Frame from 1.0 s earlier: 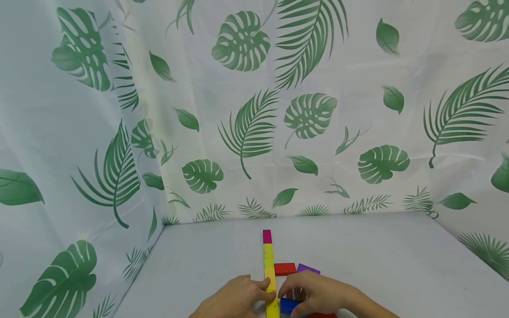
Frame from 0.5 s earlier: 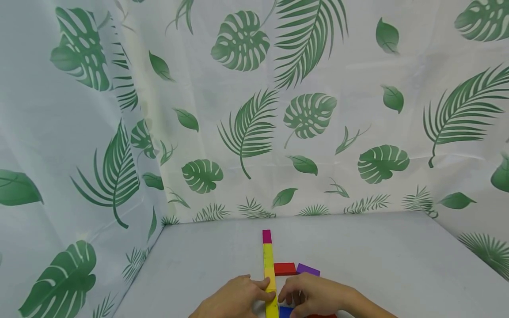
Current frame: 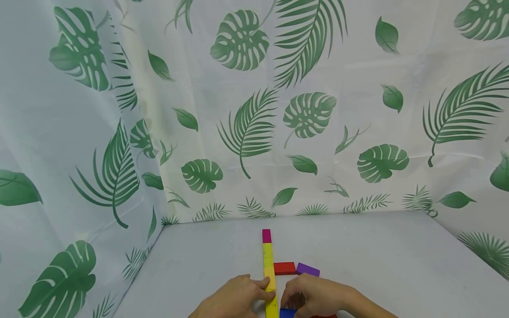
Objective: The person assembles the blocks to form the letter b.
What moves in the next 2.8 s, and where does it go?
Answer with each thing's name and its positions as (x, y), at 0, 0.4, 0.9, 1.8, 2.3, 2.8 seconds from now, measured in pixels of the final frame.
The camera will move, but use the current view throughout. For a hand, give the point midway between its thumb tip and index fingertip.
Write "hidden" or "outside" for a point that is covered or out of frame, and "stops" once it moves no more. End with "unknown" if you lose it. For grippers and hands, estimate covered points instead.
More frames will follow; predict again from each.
right hand: (294, 311) (294, 312) (299, 307) (322, 308) (323, 314) (322, 315)

